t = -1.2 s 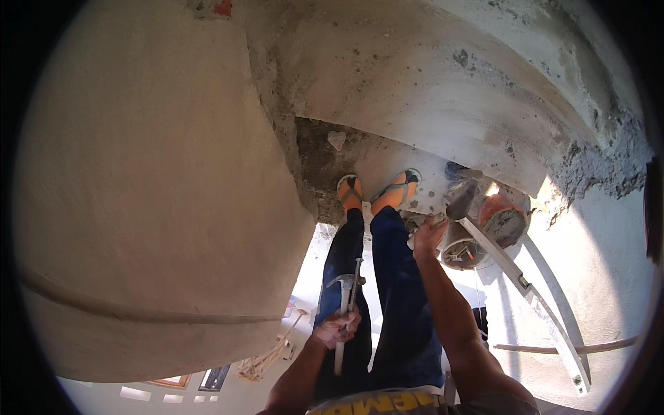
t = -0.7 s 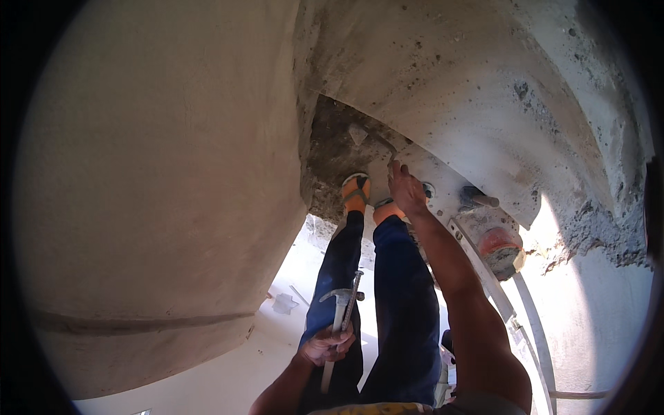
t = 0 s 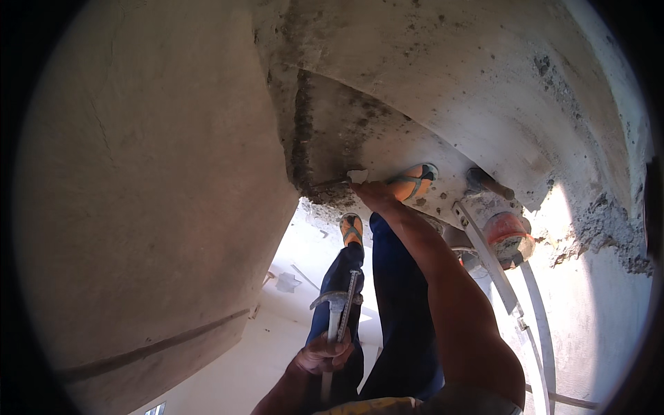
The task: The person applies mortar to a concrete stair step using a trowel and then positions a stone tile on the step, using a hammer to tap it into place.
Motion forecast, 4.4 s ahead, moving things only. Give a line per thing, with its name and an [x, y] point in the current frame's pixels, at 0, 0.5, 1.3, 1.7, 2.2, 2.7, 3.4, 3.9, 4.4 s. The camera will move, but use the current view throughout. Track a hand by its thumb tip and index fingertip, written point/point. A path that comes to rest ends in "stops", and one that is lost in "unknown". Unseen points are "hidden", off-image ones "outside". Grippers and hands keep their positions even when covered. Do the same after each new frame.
claw hammer and steel chisel bunch: [338, 320] [292, 312] [257, 286] [267, 288] [335, 291] [380, 319] [482, 307] [424, 180] [363, 67]
steel trowel with wooden handle: [338, 183] [373, 148] [353, 191] [377, 174] [515, 211] stops
left hand: [341, 348]/[342, 348] [294, 349]/[296, 345] [254, 308]/[255, 306] [271, 296]/[270, 298] [353, 300]/[350, 301] [385, 333]/[382, 326] [329, 399]/[328, 389] [338, 320]/[339, 322] [353, 33]/[376, 31]
right hand: [358, 190]/[354, 182] [392, 182]/[389, 163] [371, 223]/[371, 211] [392, 242]/[411, 216] [430, 273]/[428, 260] [387, 312]/[377, 316] [513, 289]/[490, 287] [429, 164]/[406, 159] [362, 59]/[360, 49]

